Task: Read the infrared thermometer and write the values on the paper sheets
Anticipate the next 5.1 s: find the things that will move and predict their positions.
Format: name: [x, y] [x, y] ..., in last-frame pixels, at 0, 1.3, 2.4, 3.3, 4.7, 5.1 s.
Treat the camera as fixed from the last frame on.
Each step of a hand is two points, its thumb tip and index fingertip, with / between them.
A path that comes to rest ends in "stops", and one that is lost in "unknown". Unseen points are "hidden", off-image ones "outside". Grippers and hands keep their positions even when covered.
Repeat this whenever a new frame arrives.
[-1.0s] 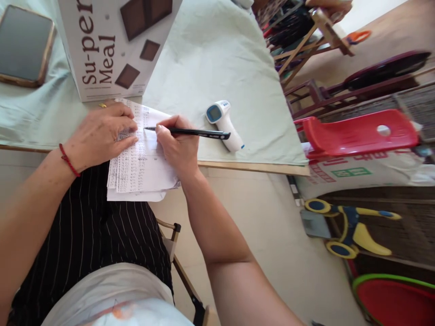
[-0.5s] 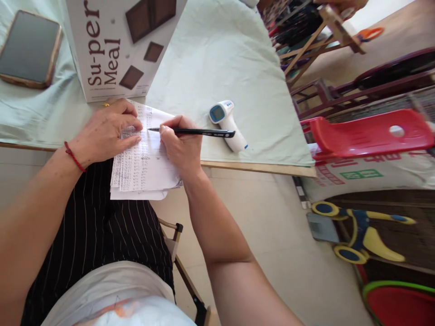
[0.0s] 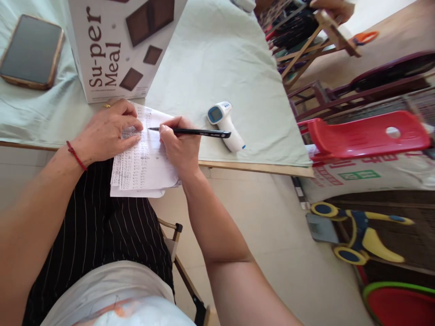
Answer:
white Su-per Meal box: [124, 34] [124, 34] [124, 34] [124, 34] [122, 31] outside
black pen: [190, 131] [193, 131] [199, 133] [179, 135] [176, 131] [171, 136]
stack of paper sheets: [143, 150] [143, 150] [143, 150] [147, 153] [167, 166] [167, 166]
left hand: [136, 134]/[140, 131] [136, 135]/[140, 132] [136, 135]/[140, 132] [136, 135]/[139, 132] [113, 84]/[81, 35] [112, 58]/[85, 45]
right hand: [162, 128]/[162, 134] [164, 128]/[165, 134] [170, 125]/[168, 131] [176, 128]/[166, 113] [174, 127]/[165, 110] [169, 126]/[163, 114]

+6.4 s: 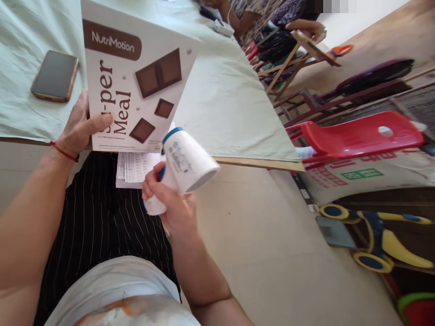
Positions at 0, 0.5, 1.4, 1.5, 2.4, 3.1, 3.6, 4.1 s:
black pen: [172, 138] [172, 138] [172, 138] [172, 138] [172, 138] [172, 138] [172, 138] [170, 125]
white and blue infrared thermometer: [178, 170] [149, 163] [148, 162] [148, 162] [147, 162] [238, 122] [220, 132] [221, 128]
left hand: [111, 123]/[111, 91] [113, 124]/[121, 94] [114, 124]/[119, 93] [113, 124]/[120, 92] [112, 122]/[117, 95] [113, 120]/[115, 95] [116, 120]/[113, 89] unknown
right hand: [144, 185]/[153, 172] [121, 173]/[131, 167] [117, 172]/[129, 172] [115, 173]/[129, 176] [117, 171]/[131, 178] [202, 141]/[219, 129] [193, 123]/[191, 117] [172, 128]/[161, 126]

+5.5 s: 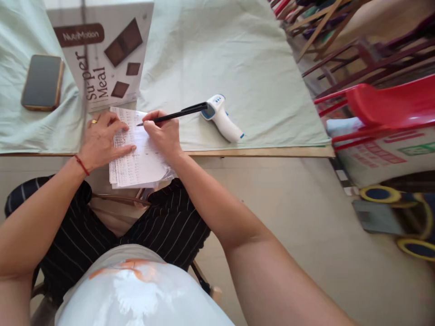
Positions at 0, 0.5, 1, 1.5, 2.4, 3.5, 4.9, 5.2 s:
black pen: [173, 115] [173, 110] [162, 110] [166, 115] [171, 119] [178, 123] [144, 104] [144, 104]
left hand: [132, 144]/[127, 132] [137, 135]/[131, 132] [135, 139]/[133, 133] [133, 139]/[133, 135] [132, 139]/[133, 135] [133, 139]/[133, 135] [115, 122]/[106, 118] [106, 105]/[74, 62]
right hand: [145, 122]/[145, 123] [150, 125]/[151, 124] [147, 127]/[149, 127] [146, 128]/[148, 133] [148, 129]/[149, 133] [149, 130]/[151, 133] [177, 118]/[165, 98] [185, 116]/[185, 99]

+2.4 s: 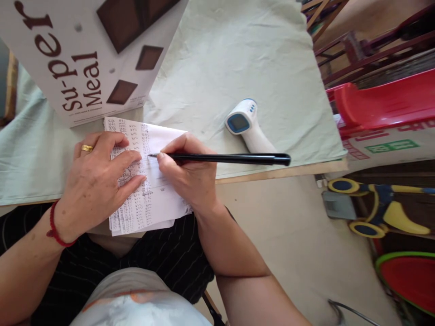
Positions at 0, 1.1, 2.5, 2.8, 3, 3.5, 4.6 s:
white Su-per Meal box: [94, 38] [94, 38] [94, 38] [84, 22] [97, 25] [177, 73] [169, 72]
black pen: [219, 158] [222, 159] [161, 122] stops
white and blue infrared thermometer: [249, 129] [249, 129] [249, 129] [249, 129] [246, 122] [303, 109] [225, 239]
left hand: [137, 168]/[137, 160] [139, 168]/[137, 160] [110, 144]/[96, 142] [94, 118]/[21, 29] [93, 114]/[30, 57] [136, 168]/[105, 132] [161, 190]/[128, 134]
right hand: [163, 155]/[165, 163] [163, 156]/[168, 162] [198, 132]/[183, 104] [207, 129]/[210, 105] [224, 128]/[235, 120] [262, 128]/[256, 123] [175, 254]/[177, 269]

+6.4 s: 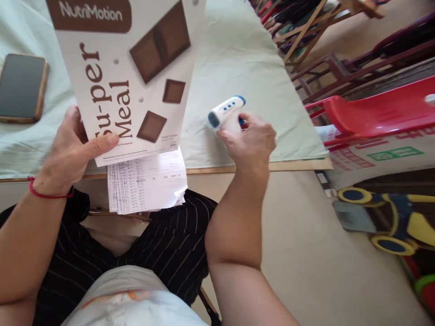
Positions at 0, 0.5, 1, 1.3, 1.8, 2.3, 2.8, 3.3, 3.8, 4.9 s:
white Su-per Meal box: [129, 68] [72, 51] [83, 64] stops
black pen: [146, 117] [146, 117] [178, 97] [179, 133] [180, 116] [185, 128] [191, 140] [184, 141] [185, 142] [189, 142]
stack of paper sheets: [147, 177] [147, 177] [147, 177] [148, 170] [148, 164] [147, 169] stops
left hand: [129, 140]/[112, 111] [89, 118]/[35, 70] [129, 144]/[118, 105] [131, 156]/[131, 147] [139, 156]/[137, 152] [136, 157]/[137, 155] [136, 158]/[144, 155] [136, 158]/[143, 153] stops
right hand: [218, 132]/[236, 114] [165, 121]/[149, 108] [179, 107]/[177, 107] [168, 134]/[166, 135] [164, 127]/[162, 126] [194, 120]/[157, 137] [156, 142]/[155, 142] [152, 142]/[150, 145] [153, 143]/[152, 147] [156, 141]/[154, 145]

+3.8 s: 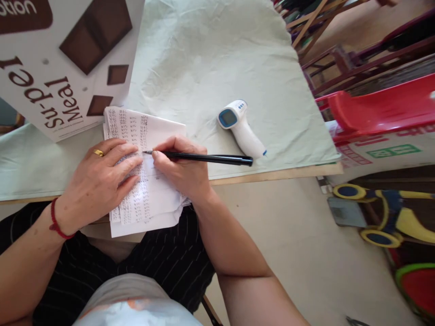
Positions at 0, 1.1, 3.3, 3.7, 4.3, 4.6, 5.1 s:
white Su-per Meal box: [67, 60] [67, 60] [135, 70] [132, 73] [135, 70] [134, 66] [137, 70]
black pen: [198, 157] [202, 156] [196, 147] stops
white and blue infrared thermometer: [241, 128] [241, 128] [242, 121] [285, 109] [176, 209] [173, 205] [169, 209]
left hand: [137, 171]/[145, 164] [136, 171]/[143, 163] [127, 146]/[102, 116] [135, 158]/[104, 116] [141, 159]/[105, 125] [137, 153]/[107, 122] [138, 158]/[107, 120]
right hand: [157, 152]/[155, 157] [159, 151]/[158, 156] [229, 136]/[232, 120] [226, 129]/[233, 113] [129, 216]/[140, 203] [129, 213]/[134, 214] [120, 213]/[129, 220]

